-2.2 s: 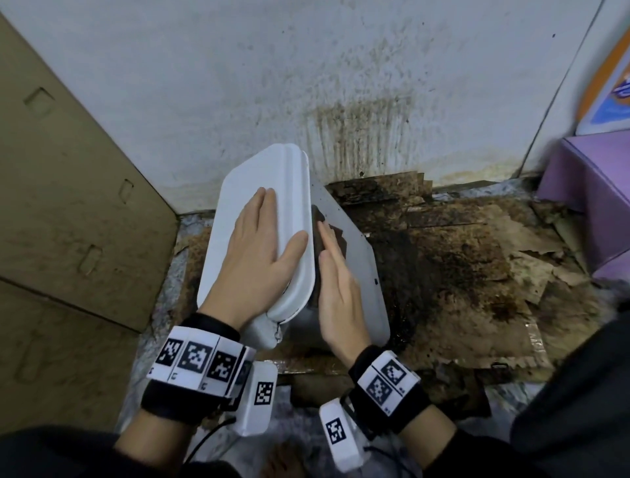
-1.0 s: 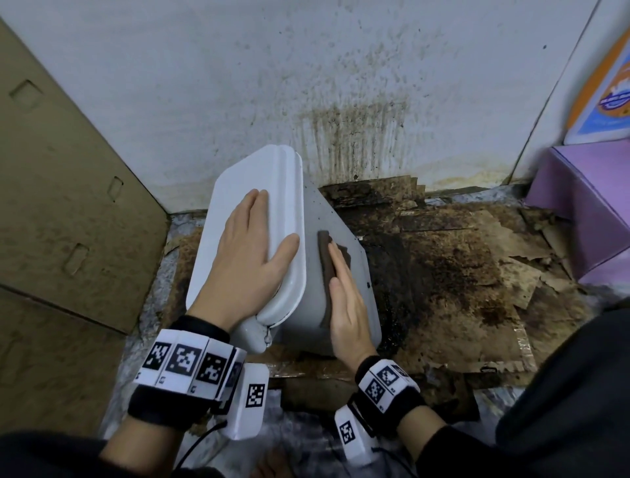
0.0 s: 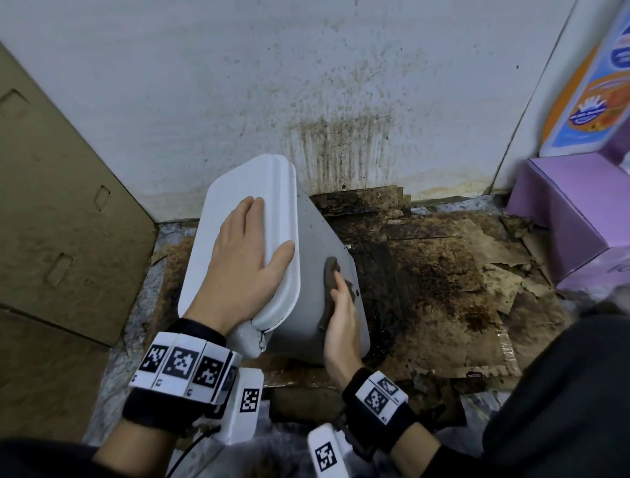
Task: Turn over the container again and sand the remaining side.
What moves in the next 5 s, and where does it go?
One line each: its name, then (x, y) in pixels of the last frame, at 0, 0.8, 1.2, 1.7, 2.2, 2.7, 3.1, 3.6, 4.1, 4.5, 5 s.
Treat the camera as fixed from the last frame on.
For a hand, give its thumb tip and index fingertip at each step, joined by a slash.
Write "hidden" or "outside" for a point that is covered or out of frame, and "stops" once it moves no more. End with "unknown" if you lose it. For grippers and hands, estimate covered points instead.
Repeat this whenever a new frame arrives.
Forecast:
grey plastic bin with white lid: (273, 258) (269, 262) (273, 259) (266, 261) (271, 263) (267, 258) (263, 256) (264, 253) (267, 250) (273, 247) (274, 246)
dark brown folded sandpaper: (330, 286) (349, 301) (332, 278) (320, 274) (354, 309) (305, 257) (299, 214) (302, 216) (335, 248) (345, 256) (303, 225)
right hand: (339, 284)/(337, 264) (353, 308)/(354, 287) (337, 292)/(336, 262) (333, 290)/(328, 260) (358, 310)/(361, 293) (311, 272)/(308, 239) (290, 212)/(296, 187) (301, 226)/(306, 199) (336, 252)/(339, 235) (344, 254)/(347, 242) (298, 200)/(295, 179)

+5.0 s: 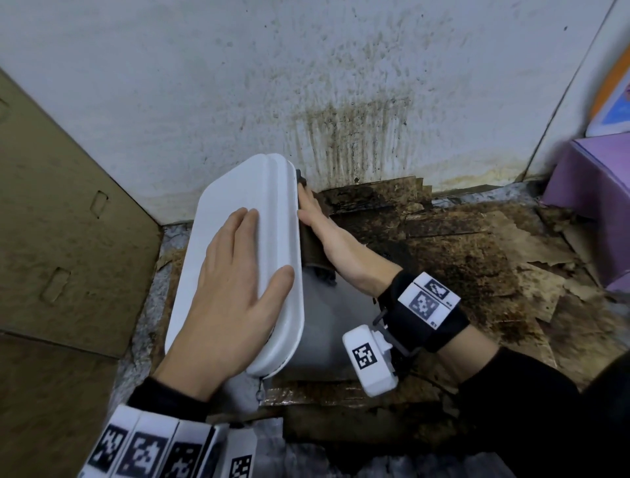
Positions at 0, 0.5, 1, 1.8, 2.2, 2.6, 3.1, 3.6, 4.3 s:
grey plastic bin with white lid: (276, 271) (275, 272) (271, 276) (271, 284) (270, 282) (268, 285) (274, 285) (265, 285) (272, 285)
dark brown folded sandpaper: (311, 237) (358, 267) (319, 247) (363, 300) (302, 279) (353, 300) (333, 305) (323, 303) (317, 302)
left hand: (285, 264)/(252, 205) (282, 266)/(255, 206) (281, 265)/(250, 205) (283, 267)/(252, 207) (273, 268)/(243, 212) (275, 268)/(244, 210) (287, 268)/(254, 207) (271, 271)/(240, 211) (290, 266)/(257, 207)
right hand: (303, 209)/(300, 182) (355, 265)/(360, 248) (319, 245)/(324, 218) (365, 308)/(366, 281) (308, 300)/(295, 257) (359, 314)/(356, 287) (344, 294)/(338, 266) (336, 322)/(336, 282) (325, 320)/(326, 274)

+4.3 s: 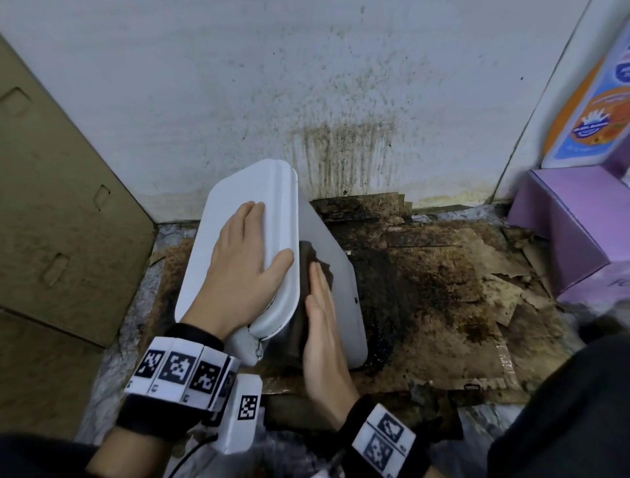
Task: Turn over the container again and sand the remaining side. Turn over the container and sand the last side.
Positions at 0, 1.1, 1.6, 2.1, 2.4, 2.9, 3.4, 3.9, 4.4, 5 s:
grey plastic bin with white lid: (270, 266) (272, 266) (266, 265) (269, 265) (270, 265) (311, 267) (328, 262) (332, 261) (338, 259) (329, 265)
dark brown folded sandpaper: (306, 284) (333, 276) (298, 217) (304, 205) (313, 238) (368, 238) (390, 230) (396, 232) (397, 246) (408, 189)
left hand: (287, 249)/(260, 202) (293, 246)/(266, 199) (280, 234)/(269, 194) (285, 236)/(273, 201) (297, 237)/(292, 218) (322, 220)/(308, 181) (298, 240)/(264, 233) (316, 247)/(281, 221) (321, 240)/(309, 206) (309, 265)/(253, 259)
right hand: (312, 298)/(315, 262) (344, 275)/(339, 257) (301, 224)/(306, 198) (302, 209)/(308, 183) (316, 259)/(319, 223) (375, 240)/(367, 216) (364, 234)/(381, 200) (358, 245)/(394, 205) (348, 254)/(411, 221) (380, 173)/(397, 156)

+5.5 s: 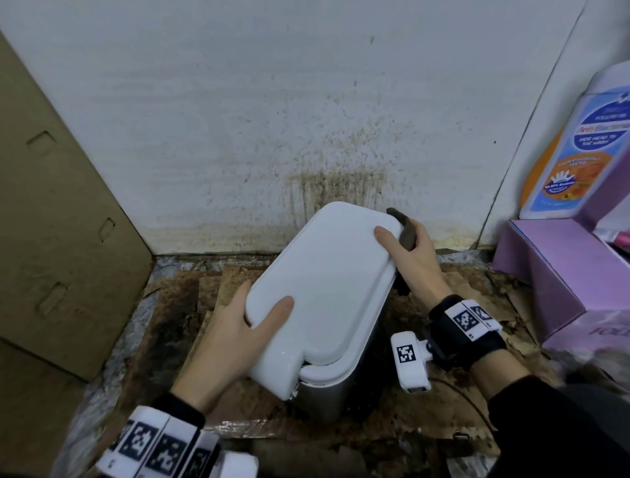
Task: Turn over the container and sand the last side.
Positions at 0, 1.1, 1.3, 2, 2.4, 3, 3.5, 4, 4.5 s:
grey plastic bin with white lid: (323, 304) (321, 308) (321, 307) (324, 305) (328, 306) (263, 306) (249, 301) (236, 300) (233, 297)
dark brown folded sandpaper: (406, 239) (413, 253) (416, 252) (435, 292) (423, 272) (340, 278) (314, 269) (282, 272) (332, 311)
left hand: (291, 296)/(280, 284) (265, 292)/(223, 306) (264, 288)/(224, 307) (255, 261)/(243, 253) (259, 259)/(242, 235) (317, 241)/(296, 217) (280, 238)/(273, 203) (263, 242)/(258, 207) (261, 243)/(256, 206)
right hand: (380, 225)/(394, 209) (393, 238)/(393, 226) (395, 243)/(402, 229) (428, 274)/(431, 262) (426, 275)/(420, 262) (347, 251)/(329, 237) (326, 239)/(315, 227) (291, 264)/(290, 231) (342, 306)/(342, 284)

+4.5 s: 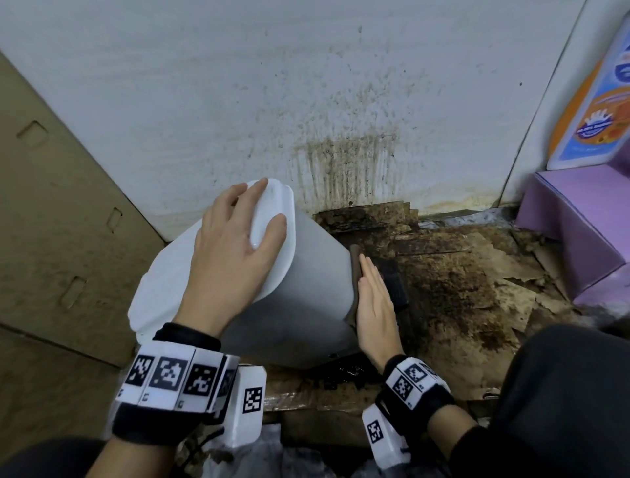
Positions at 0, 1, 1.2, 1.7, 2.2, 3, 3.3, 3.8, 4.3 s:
dark brown folded sandpaper: (354, 284) (352, 277) (350, 276) (298, 246) (352, 276) (334, 280) (358, 295) (293, 248) (356, 274)
left hand: (275, 218)/(265, 178) (262, 220)/(256, 183) (262, 220)/(256, 185) (279, 221)/(271, 185) (272, 220)/(267, 185) (276, 218)/(276, 189) (272, 214)/(272, 187) (270, 217)/(269, 187) (273, 221)/(272, 189)
right hand: (364, 278)/(362, 255) (359, 270)/(357, 250) (358, 268)/(356, 247) (307, 224)/(297, 192) (360, 271)/(355, 247) (350, 284)/(344, 252) (372, 299)/(368, 270) (310, 229)/(302, 203) (362, 264)/(359, 248)

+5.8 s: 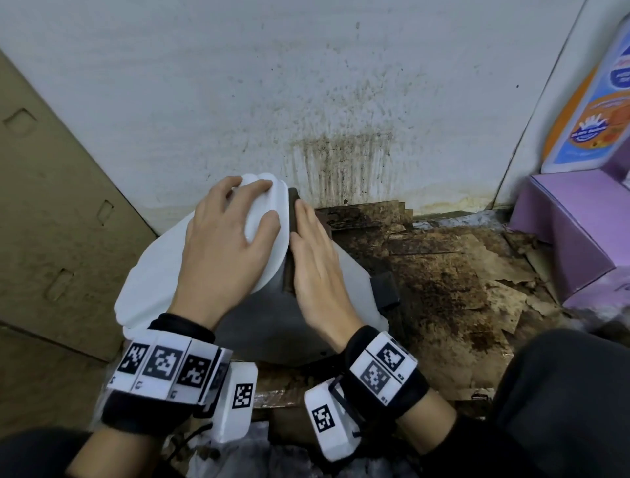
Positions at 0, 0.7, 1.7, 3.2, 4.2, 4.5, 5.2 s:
grey plastic bin with white lid: (244, 276) (242, 276) (271, 274) (333, 269) (333, 271) (338, 267) (350, 262)
dark brown folded sandpaper: (291, 239) (345, 283) (352, 209) (450, 259) (432, 217) (442, 234) (439, 273)
left hand: (269, 214)/(269, 184) (262, 214)/(263, 183) (317, 206)/(319, 177) (269, 228)/(233, 201) (318, 256)/(233, 237) (305, 248)/(239, 220) (302, 228)/(275, 203)
right hand: (296, 233)/(299, 201) (349, 273)/(351, 249) (341, 201)/(348, 177) (398, 251)/(450, 231) (402, 220)/(409, 200) (404, 234)/(420, 213) (405, 257)/(439, 243)

